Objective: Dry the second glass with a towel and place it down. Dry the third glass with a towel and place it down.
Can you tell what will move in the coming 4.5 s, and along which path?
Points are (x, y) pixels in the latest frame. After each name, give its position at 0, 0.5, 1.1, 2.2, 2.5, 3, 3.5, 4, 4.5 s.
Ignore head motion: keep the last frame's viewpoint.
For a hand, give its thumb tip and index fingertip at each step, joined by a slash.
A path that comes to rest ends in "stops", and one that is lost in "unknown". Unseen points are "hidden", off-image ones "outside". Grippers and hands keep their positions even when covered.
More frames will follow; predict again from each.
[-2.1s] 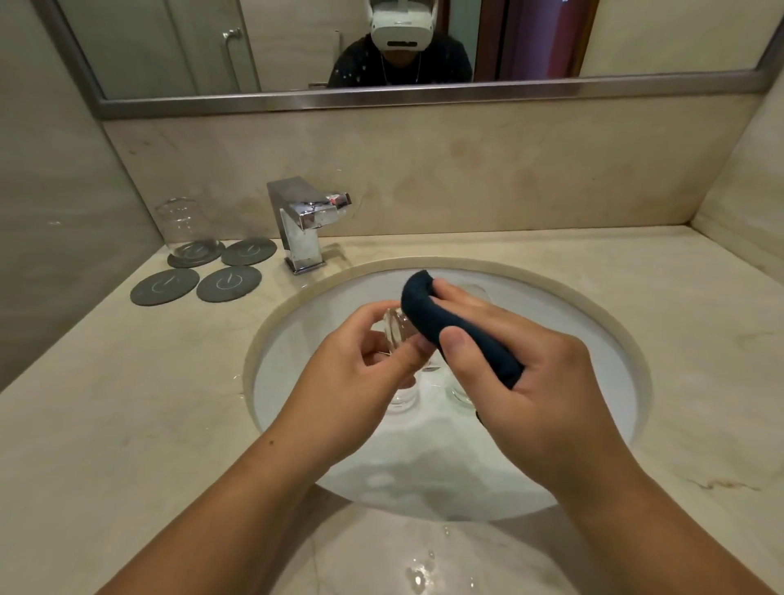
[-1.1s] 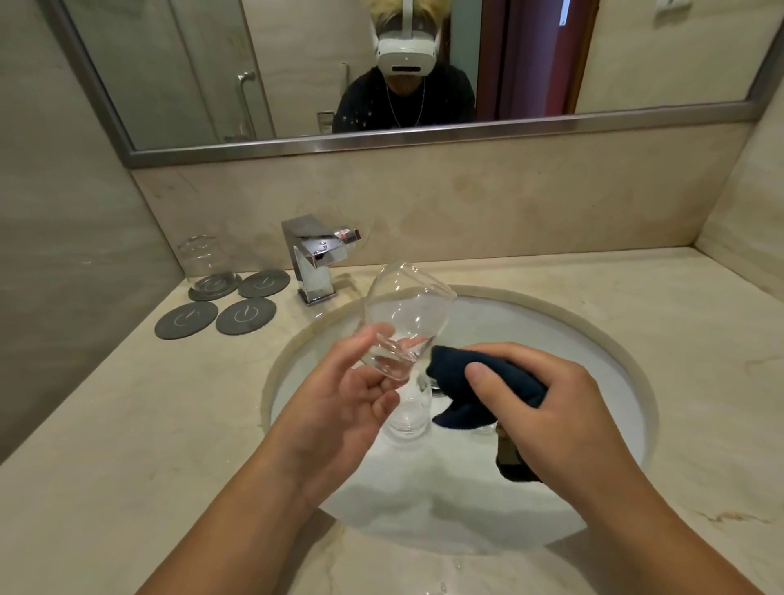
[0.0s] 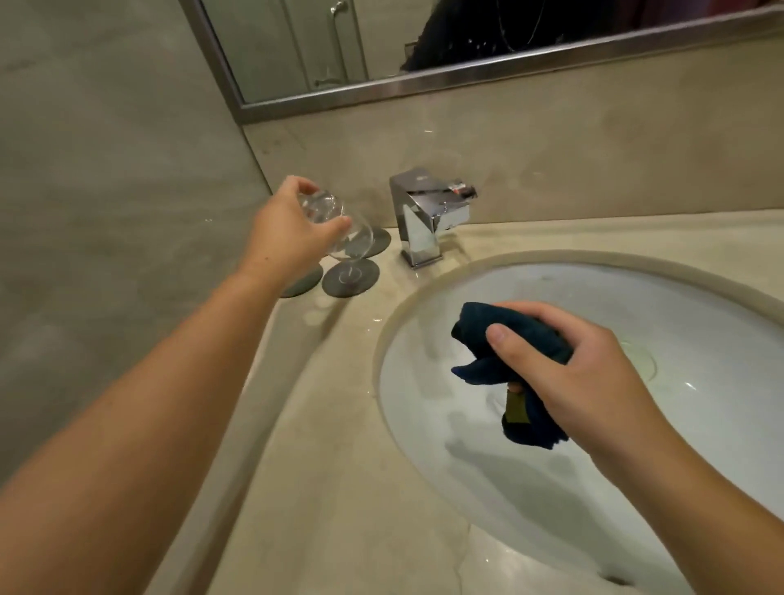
dark blue towel: (508, 362) (526, 347) (529, 344) (636, 302) (632, 368) (648, 363) (645, 309) (639, 344) (651, 347)
clear drinking glass: (337, 226) (357, 221) (364, 223) stops
clear drinking glass: (499, 397) (499, 397) (499, 397) (499, 397) (519, 380) (527, 359) (559, 337) (581, 350) (533, 339)
left hand: (351, 215)/(320, 190) (367, 207)/(346, 178) (373, 204)/(354, 178) (459, 274)/(453, 263) (539, 403)/(491, 340) (562, 382)/(522, 333) (606, 330)/(539, 297) (606, 337)/(595, 312) (553, 321)/(505, 308)
right hand: (502, 329)/(490, 319) (520, 322)/(510, 314) (523, 319)/(513, 313) (683, 222)/(616, 248) (641, 310)/(609, 331) (666, 313)/(630, 322) (658, 288)/(640, 249) (654, 291)/(594, 289) (686, 298)/(642, 293)

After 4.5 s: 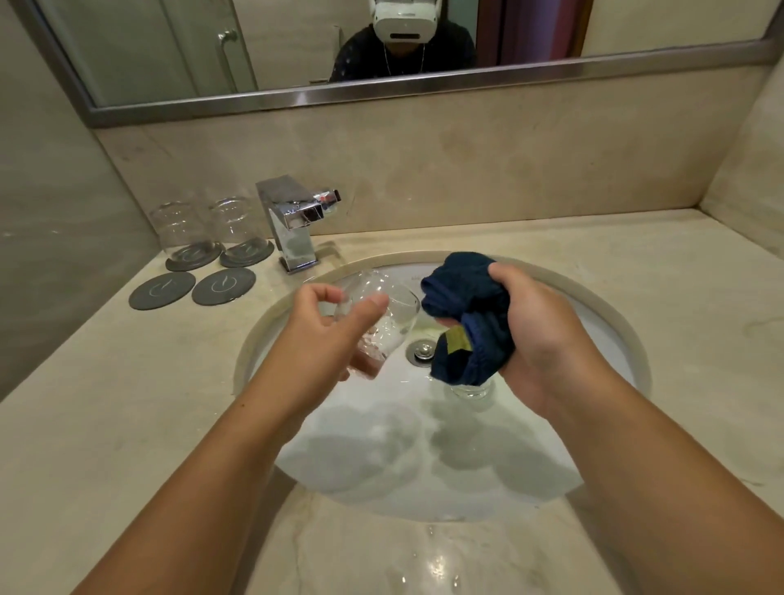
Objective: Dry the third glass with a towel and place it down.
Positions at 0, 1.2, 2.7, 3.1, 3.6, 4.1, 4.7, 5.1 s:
dark blue towel: (469, 317) (467, 290) (426, 298) (461, 307) (419, 289) (450, 296) (457, 291) (443, 293)
clear drinking glass: (377, 319) (385, 346) (376, 290) (406, 279) (375, 280) (405, 283) (404, 270) (402, 286)
left hand: (383, 296)/(351, 293) (417, 373)/(384, 279) (423, 305)/(387, 275) (419, 286)/(418, 274) (407, 295)/(403, 274) (404, 286)/(403, 269) (403, 297)/(413, 271) (402, 288)/(400, 270)
right hand: (487, 272)/(459, 273) (485, 264)/(459, 278) (443, 264)/(413, 234) (480, 253)/(432, 235) (439, 272)/(408, 233) (473, 247)/(433, 230) (483, 242)/(432, 239) (467, 249)/(432, 228)

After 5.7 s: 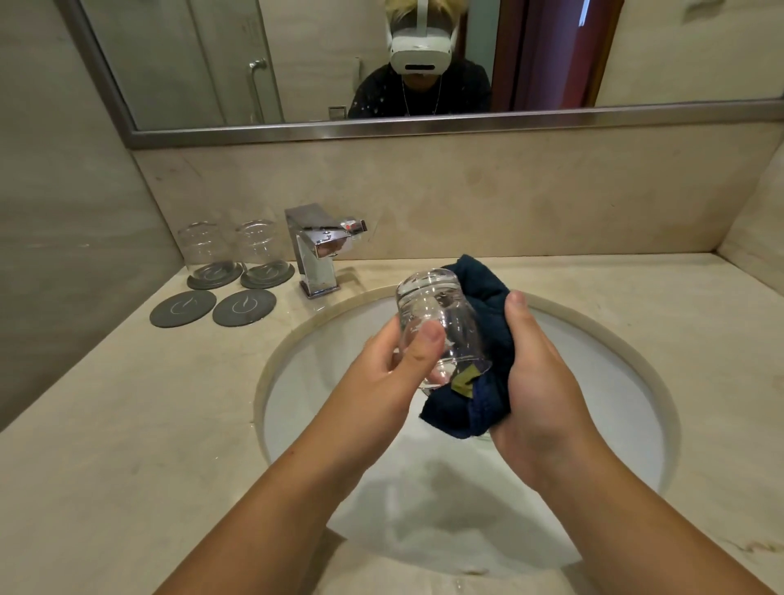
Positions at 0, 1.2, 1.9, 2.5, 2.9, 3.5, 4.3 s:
dark blue towel: (483, 346) (469, 345) (461, 333) (456, 408) (458, 416) (485, 388) (490, 391)
clear drinking glass: (441, 328) (431, 344) (385, 325) (404, 354) (405, 349) (438, 337) (438, 356)
left hand: (444, 313)/(460, 321) (447, 329)/(444, 322) (376, 283)/(391, 295) (419, 326)/(406, 334) (421, 329)/(408, 323) (409, 312)/(410, 268) (422, 358)/(421, 298)
right hand: (507, 295)/(459, 285) (490, 291)/(446, 292) (470, 332)/(437, 300) (448, 373)/(386, 360) (445, 388)/(379, 359) (447, 370)/(432, 360) (439, 418)/(424, 390)

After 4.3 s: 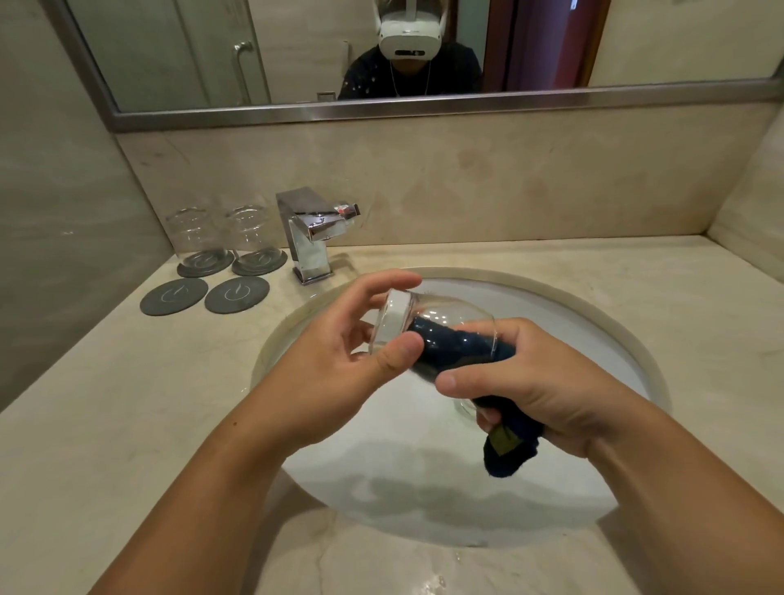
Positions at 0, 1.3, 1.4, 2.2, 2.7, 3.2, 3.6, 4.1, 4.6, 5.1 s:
dark blue towel: (488, 368) (483, 376) (490, 382) (495, 379) (481, 372) (475, 365) (503, 400) (477, 368) (473, 366) (510, 365)
clear drinking glass: (435, 335) (437, 345) (439, 345) (445, 349) (440, 345) (437, 341) (443, 350) (438, 343) (435, 345) (437, 329)
left hand: (420, 336)/(417, 278) (419, 339)/(419, 297) (423, 353)/(422, 296) (430, 384)/(432, 308) (415, 330)/(416, 309) (405, 307)/(416, 326) (420, 384)/(429, 310) (424, 351)/(420, 310) (415, 312)/(416, 314) (426, 367)/(419, 296)
right hand: (437, 395)/(422, 369) (421, 400)/(408, 367) (426, 387)/(413, 361) (440, 395)/(424, 373) (421, 397)/(413, 365) (419, 386)/(419, 354) (440, 383)/(421, 361) (421, 396)/(413, 362) (420, 392)/(419, 365) (493, 306)/(438, 338)

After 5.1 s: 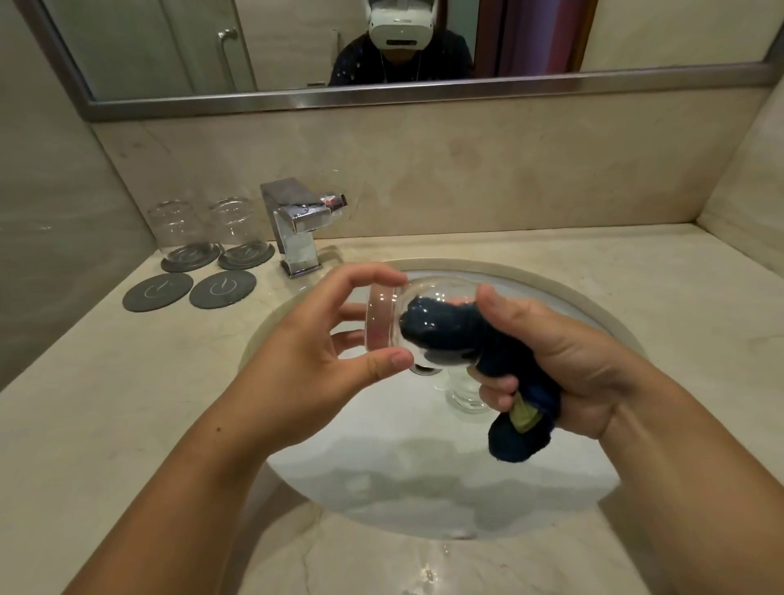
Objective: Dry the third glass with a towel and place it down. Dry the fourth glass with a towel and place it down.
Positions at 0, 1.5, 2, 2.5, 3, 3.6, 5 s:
dark blue towel: (496, 356) (517, 339) (452, 327) (370, 356) (360, 374) (361, 376) (531, 297)
clear drinking glass: (423, 320) (420, 312) (326, 302) (118, 267) (130, 261) (145, 265) (146, 264)
clear drinking glass: (466, 388) (466, 388) (466, 388) (466, 388) (466, 388) (466, 388) (493, 361)
left hand: (411, 360)/(405, 287) (394, 307)/(390, 269) (341, 289)/(313, 242) (144, 248)/(110, 221) (147, 246)/(117, 223) (161, 248)/(138, 227) (491, 399)/(459, 347)
right hand: (477, 296)/(424, 330) (491, 275)/(495, 310) (431, 295)/(423, 287) (360, 383)/(349, 346) (351, 398)/(332, 336) (352, 402)/(334, 343) (533, 264)/(525, 251)

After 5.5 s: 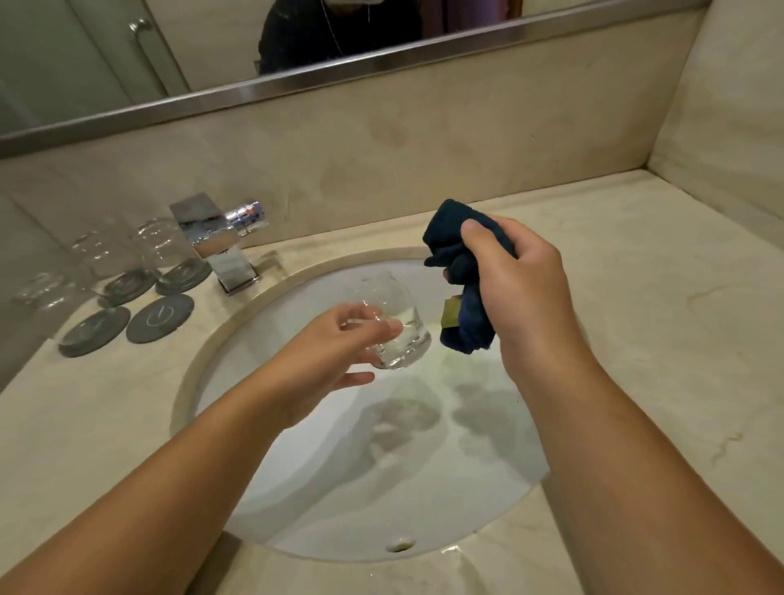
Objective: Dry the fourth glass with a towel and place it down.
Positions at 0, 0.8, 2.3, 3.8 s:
dark blue towel: (466, 272) (401, 326) (391, 372) (363, 322)
clear drinking glass: (390, 323) (321, 390) (335, 423) (319, 329)
left hand: (403, 327)/(387, 316) (330, 433)/(336, 345) (338, 451)/(305, 293) (332, 349)/(297, 301)
right hand: (472, 231)/(453, 239) (395, 295)/(380, 301) (351, 327)/(328, 355) (369, 275)/(344, 264)

